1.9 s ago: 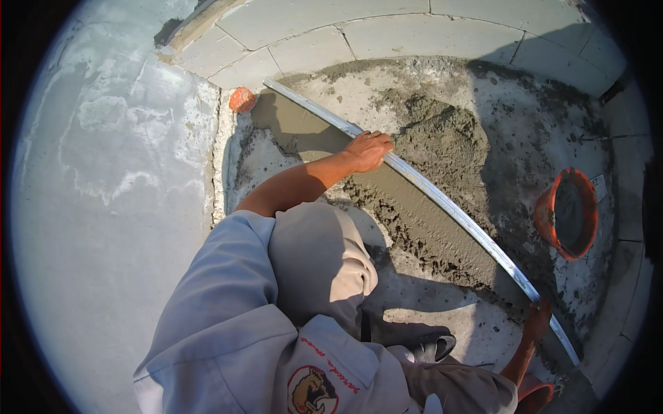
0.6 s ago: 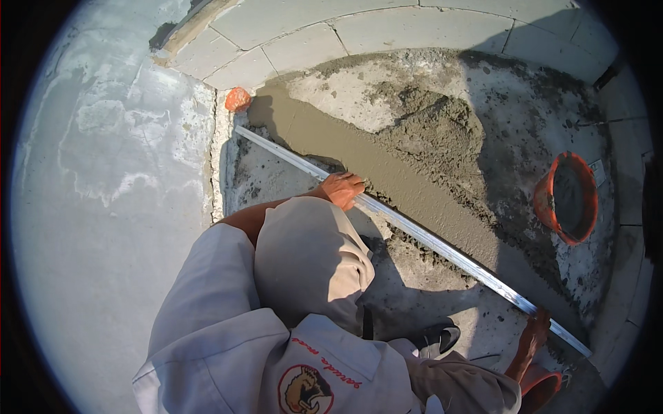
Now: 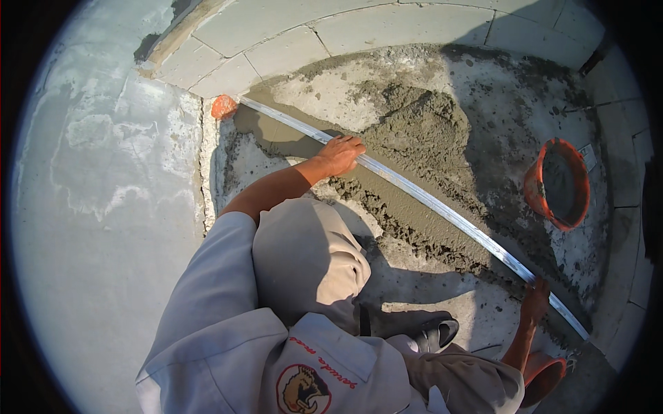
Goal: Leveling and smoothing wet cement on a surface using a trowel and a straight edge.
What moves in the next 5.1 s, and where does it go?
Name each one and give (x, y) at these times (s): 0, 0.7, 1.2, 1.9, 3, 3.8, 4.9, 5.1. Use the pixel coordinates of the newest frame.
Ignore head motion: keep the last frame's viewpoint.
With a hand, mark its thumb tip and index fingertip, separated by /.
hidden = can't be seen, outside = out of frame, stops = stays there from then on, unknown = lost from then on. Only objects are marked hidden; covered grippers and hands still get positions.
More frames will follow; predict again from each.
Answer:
long aluminum straight edge: (427, 199) (455, 208) (483, 238) (480, 250) (479, 209) (509, 237) (522, 62) (534, 69)
left hand: (352, 163)/(359, 152) (375, 158)/(385, 147) (341, 164)/(352, 153) (342, 173)/(353, 162) (349, 140)/(360, 128) (335, 135)/(345, 124) (404, 56)/(408, 44) (403, 56)/(411, 38)
right hand: (529, 287)/(539, 277) (539, 300)/(549, 293) (525, 282)/(537, 275) (521, 292)/(532, 285) (537, 268)/(547, 262) (551, 293)/(567, 284) (478, 349)/(485, 345) (475, 344)/(478, 342)

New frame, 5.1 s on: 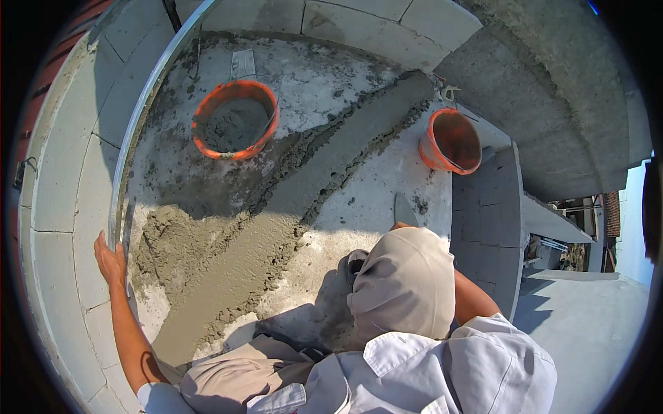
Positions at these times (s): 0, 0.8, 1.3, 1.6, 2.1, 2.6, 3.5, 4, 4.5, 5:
long aluminum straight edge: (137, 119) (119, 154) stops
left hand: (113, 245)/(100, 232) (203, 369)/(192, 365) (204, 361)/(196, 359) (206, 366)/(197, 361) (214, 378)/(194, 351) (209, 383)/(194, 368) outside outside outside outside
right hand: (380, 234)/(383, 226) (360, 264)/(341, 226) (361, 239)/(336, 236) (367, 233)/(337, 229) (367, 216)/(347, 217) (397, 217)/(378, 188) (614, 205)/(583, 179) (543, 250)/(508, 233) (402, 16)/(358, 38) (302, 4)/(267, 42)

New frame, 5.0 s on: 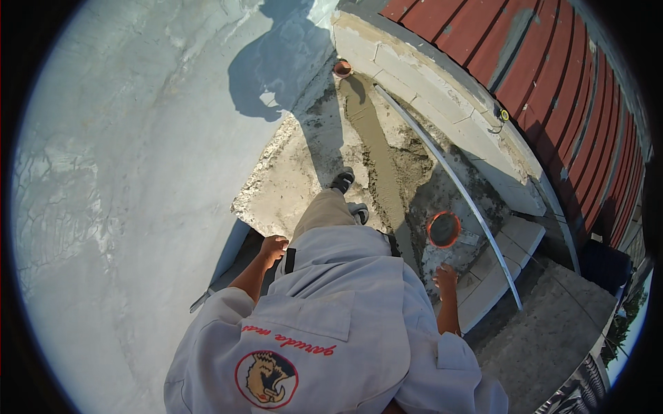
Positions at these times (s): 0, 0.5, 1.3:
left hand: (283, 239)/(288, 239) (292, 221)/(293, 220) (287, 252)/(286, 249)
right hand: (437, 267)/(439, 262) (422, 286)/(426, 282) (434, 280)/(436, 274)

